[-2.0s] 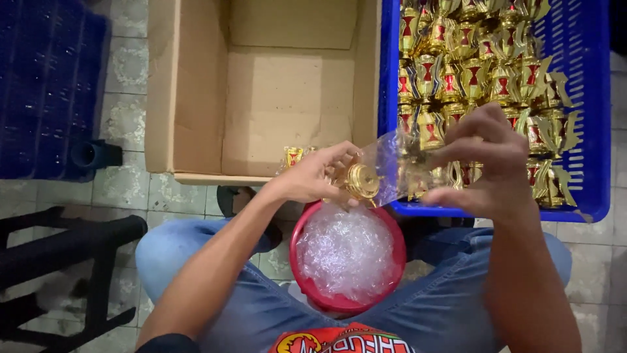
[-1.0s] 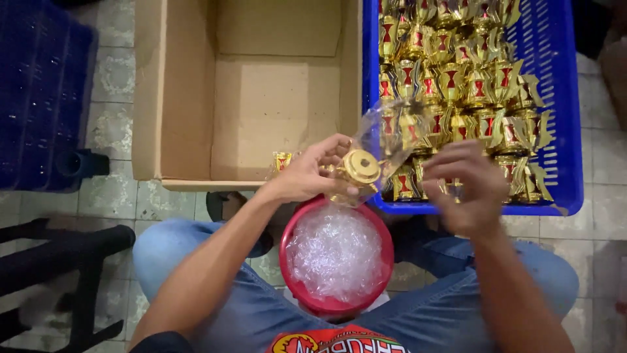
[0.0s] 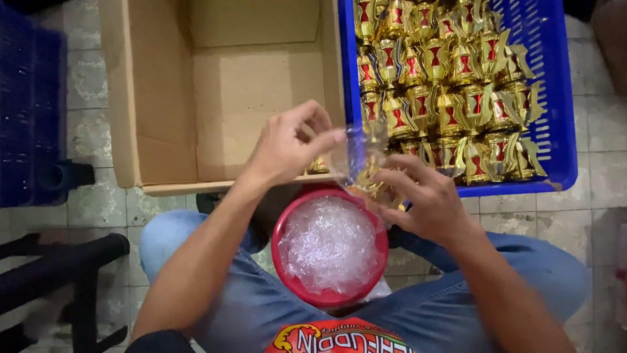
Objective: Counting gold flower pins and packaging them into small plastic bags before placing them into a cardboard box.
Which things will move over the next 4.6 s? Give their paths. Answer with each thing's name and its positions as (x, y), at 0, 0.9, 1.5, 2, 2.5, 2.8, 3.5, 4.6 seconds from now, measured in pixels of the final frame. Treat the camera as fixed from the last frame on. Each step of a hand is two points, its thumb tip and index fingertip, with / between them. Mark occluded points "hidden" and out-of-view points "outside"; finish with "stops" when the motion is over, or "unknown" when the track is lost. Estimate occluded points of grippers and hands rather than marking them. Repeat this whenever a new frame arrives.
gold trophy cup in clear wrapper: (374, 180) (378, 173) (368, 177) (361, 190) (360, 184) (357, 187) (373, 164) (356, 151)
left hand: (342, 137)/(328, 131) (369, 215)/(378, 166) (345, 194)/(354, 164) (327, 178)/(326, 170) (335, 169)/(342, 168) (340, 169)/(335, 166) (352, 191)/(345, 117) (365, 172)/(356, 124)
right hand: (375, 196)/(374, 176) (374, 194)/(396, 167) (358, 196)/(357, 174) (357, 201)/(347, 181) (356, 197)/(345, 175) (349, 204)/(344, 177) (354, 186)/(355, 154) (390, 182)/(439, 97)

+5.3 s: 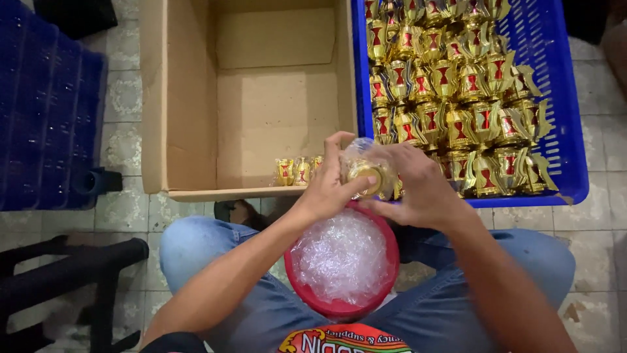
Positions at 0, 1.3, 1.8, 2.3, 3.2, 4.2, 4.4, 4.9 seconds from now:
gold trophy cup in clear wrapper: (365, 175) (367, 174) (354, 170) (363, 176) (360, 169) (357, 162) (363, 166) (358, 174)
left hand: (383, 186)/(355, 137) (377, 189)/(363, 149) (367, 192)/(347, 141) (371, 200)/(360, 148) (370, 193)/(361, 141) (365, 185)/(356, 135) (371, 189)/(360, 143) (366, 203)/(364, 136)
right hand: (364, 195)/(369, 155) (401, 161)/(386, 172) (386, 169)/(390, 146) (395, 169)/(399, 171) (386, 160)/(379, 155) (383, 157)/(374, 136) (382, 151)/(385, 158) (378, 160)/(369, 159)

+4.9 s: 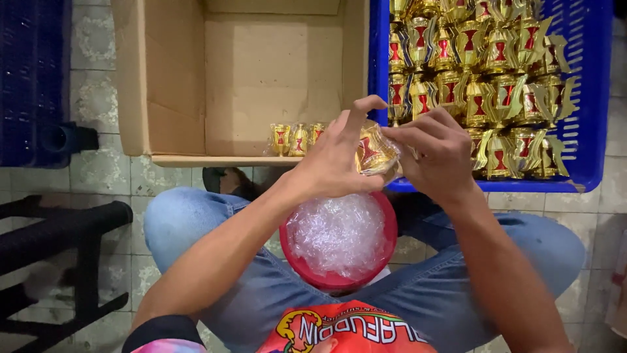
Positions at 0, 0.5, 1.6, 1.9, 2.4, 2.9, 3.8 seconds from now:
gold trophy cup in clear wrapper: (373, 150) (378, 140) (360, 118) (373, 119) (368, 70) (269, 76) (250, 143)
left hand: (381, 183)/(387, 107) (384, 169)/(383, 95) (387, 142)/(357, 87) (369, 155)/(353, 93) (323, 129)/(324, 126) (272, 94)/(266, 82) (270, 149)/(262, 150)
right hand: (396, 135)/(387, 133) (399, 132)/(394, 115) (378, 143)/(384, 106) (376, 141)/(384, 87) (384, 97)/(409, 51) (328, 153)/(336, 129) (351, 137)/(361, 124)

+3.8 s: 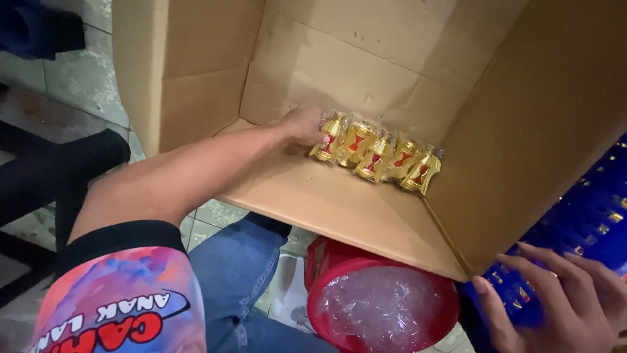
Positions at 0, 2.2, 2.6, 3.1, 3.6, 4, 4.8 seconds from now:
gold trophy cup in clear wrapper: (306, 129) (330, 152) stops
left hand: (328, 141)/(317, 136) (391, 335)/(385, 315) outside outside outside outside outside
right hand: (479, 267)/(507, 259) outside outside outside outside outside outside

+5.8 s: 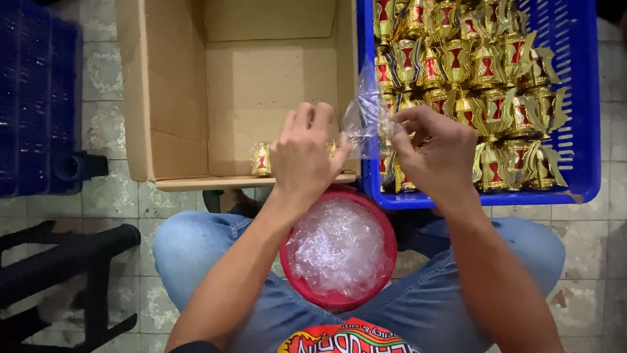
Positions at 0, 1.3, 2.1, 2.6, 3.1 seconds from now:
clear plastic bag: (366, 116) (365, 114) (366, 115) (331, 120) (303, 124)
left hand: (345, 137)/(332, 133) (354, 148)/(346, 139) (352, 155)/(343, 144) (328, 129)/(312, 114) (257, 148)/(258, 148)
right hand: (397, 131)/(392, 125) (394, 121)/(391, 121) (399, 131)/(399, 127) (405, 134)/(407, 127) (405, 144)/(416, 144)

